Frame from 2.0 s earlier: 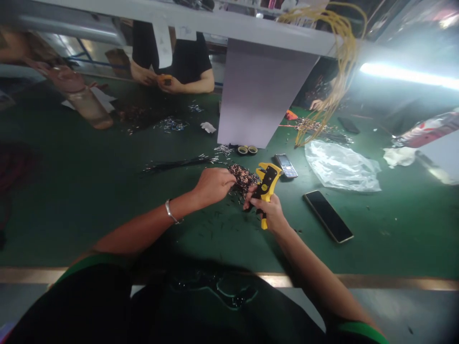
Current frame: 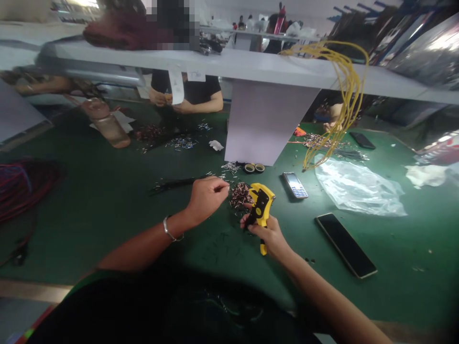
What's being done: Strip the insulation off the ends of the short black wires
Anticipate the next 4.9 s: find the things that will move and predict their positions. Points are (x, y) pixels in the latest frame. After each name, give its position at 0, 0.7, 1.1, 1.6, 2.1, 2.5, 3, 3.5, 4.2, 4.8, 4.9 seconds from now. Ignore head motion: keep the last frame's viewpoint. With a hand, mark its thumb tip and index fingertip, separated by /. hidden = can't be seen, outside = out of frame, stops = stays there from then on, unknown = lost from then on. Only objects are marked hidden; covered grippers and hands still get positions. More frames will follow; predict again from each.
yellow and black wire stripper: (261, 210) (256, 209) (259, 207) (257, 207) (247, 212) (250, 210) (249, 210) (248, 210) (259, 204) (254, 209) (254, 210)
short black wire: (229, 185) (232, 192) (240, 202) (243, 205) (235, 207) (240, 208) (240, 208) (238, 209) (235, 192) stops
left hand: (226, 186)/(230, 190) (225, 192)/(230, 198) (233, 201)/(239, 208) (237, 205)/(243, 211) (248, 214)/(246, 214) (245, 215)/(249, 212) (246, 215)/(248, 216) (243, 217)/(243, 218) (233, 194)/(237, 194) stops
right hand: (248, 227)/(245, 207) (245, 231)/(238, 209) (248, 230)/(241, 210) (246, 227)/(243, 219) (252, 222)/(253, 202) (253, 220)/(254, 205) (254, 219)/(255, 216) (252, 221)/(254, 220) (250, 222)/(248, 214) (248, 234)/(240, 222) (247, 234)/(239, 222)

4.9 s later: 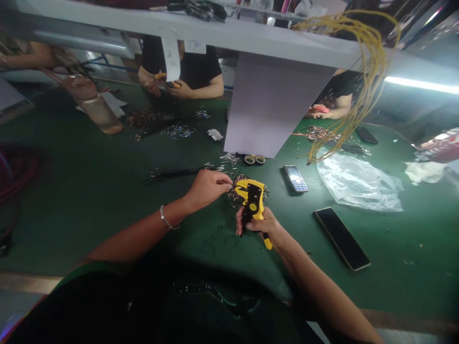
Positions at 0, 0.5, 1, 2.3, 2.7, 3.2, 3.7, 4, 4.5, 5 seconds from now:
yellow and black wire stripper: (253, 204) (254, 206) (253, 206) (249, 202) (245, 200) (262, 197) (269, 196) (270, 198) (265, 196) (258, 200)
left hand: (229, 186)/(233, 187) (232, 189)/(236, 190) (231, 190)/(235, 192) (229, 187)/(233, 187) (229, 187)/(232, 187) (229, 186)/(232, 189) (238, 200)/(239, 207) (238, 202)/(239, 209) (231, 188)/(234, 192) (232, 189)/(234, 193)
right hand: (246, 228)/(238, 215) (245, 229)/(238, 218) (243, 228)/(240, 221) (240, 223)/(242, 218) (240, 223)/(242, 218) (249, 216)/(249, 209) (253, 211)/(255, 204) (253, 213)/(255, 207) (252, 213)/(252, 205) (246, 218)/(242, 208)

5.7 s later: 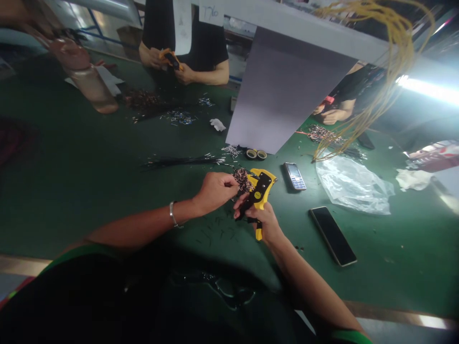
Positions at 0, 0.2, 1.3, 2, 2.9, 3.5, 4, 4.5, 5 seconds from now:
yellow and black wire stripper: (259, 195) (257, 194) (250, 193) (250, 193) (255, 188) (256, 189) (261, 193) (260, 197) (258, 199)
short black wire: (240, 185) (241, 188) (245, 194) (242, 194) (244, 196) (234, 180) (235, 173) (238, 177) (237, 180)
left hand: (234, 186)/(238, 190) (236, 189)/(239, 194) (245, 201)/(247, 203) (245, 200)/(247, 202) (243, 197)/(244, 196) (234, 182)/(236, 182) (232, 176)/(233, 175) (235, 179)/(234, 178) (234, 182)/(235, 182)
right hand: (246, 213)/(241, 200) (245, 213)/(240, 200) (248, 210)/(250, 195) (248, 209)/(252, 208) (247, 201)/(249, 201) (248, 201)/(246, 196) (254, 215)/(247, 202) (254, 221)/(243, 206) (250, 222)/(243, 209)

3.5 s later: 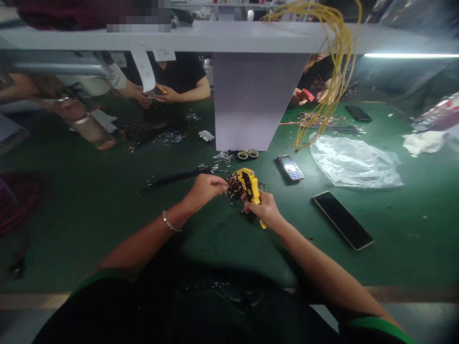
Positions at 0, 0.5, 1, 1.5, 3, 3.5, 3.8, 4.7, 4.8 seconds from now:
yellow and black wire stripper: (251, 190) (255, 193) (254, 197) (251, 200) (245, 202) (237, 200) (259, 190) stops
left hand: (228, 188)/(230, 187) (223, 182)/(225, 181) (226, 185)/(226, 184) (226, 188)/(227, 187) (224, 187)/(226, 187) (221, 186)/(223, 187) (225, 188)/(228, 190) (233, 198)/(235, 206) (229, 194)/(232, 201)
right hand: (245, 203)/(244, 199) (251, 215)/(243, 205) (251, 222)/(240, 209) (247, 223)/(240, 212) (236, 219)/(239, 215) (234, 216)/(237, 213) (248, 208)/(247, 199) (248, 207)/(249, 200) (250, 206)/(251, 199)

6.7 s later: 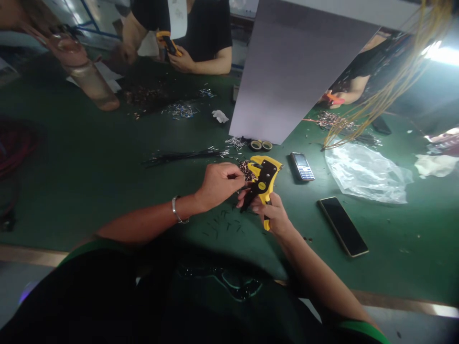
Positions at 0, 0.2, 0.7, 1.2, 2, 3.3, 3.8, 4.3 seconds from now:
yellow and black wire stripper: (263, 183) (261, 184) (253, 184) (254, 183) (253, 184) (263, 183) (269, 180) (281, 177)
left hand: (238, 177)/(243, 184) (241, 179)/(247, 186) (247, 186)/(252, 189) (246, 188)/(255, 188) (241, 189)/(248, 192) (239, 172)/(242, 171) (241, 173)/(243, 172) (245, 189)/(250, 190)
right hand: (253, 209)/(246, 187) (250, 207)/(246, 190) (254, 204)/(258, 178) (254, 203)/(259, 180) (254, 203)/(257, 186) (254, 200)/(251, 189) (260, 201)/(254, 184) (266, 197)/(262, 179)

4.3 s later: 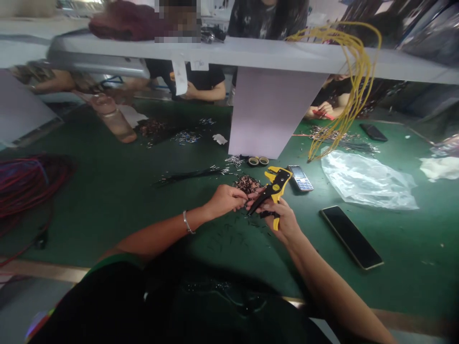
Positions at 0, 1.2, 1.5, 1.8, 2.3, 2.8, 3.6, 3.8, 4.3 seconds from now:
yellow and black wire stripper: (275, 188) (256, 209) (254, 210) (253, 213) (252, 214) (253, 217) (252, 218) (250, 218) (246, 216)
short black wire: (248, 199) (231, 191) (229, 191) (230, 192) stops
left hand: (245, 202)/(250, 202) (227, 194)/(228, 194) (226, 192)/(227, 193) (228, 194)/(229, 196) (229, 197)/(230, 197) (228, 199)/(230, 199) (228, 198)/(233, 197) stops
right hand: (263, 208)/(259, 191) (251, 237)/(241, 215) (250, 238)/(239, 217) (249, 241)/(237, 220) (248, 243)/(237, 222) (246, 243)/(238, 226) (241, 239)/(242, 231) (239, 238)/(241, 230) (238, 235)/(241, 230)

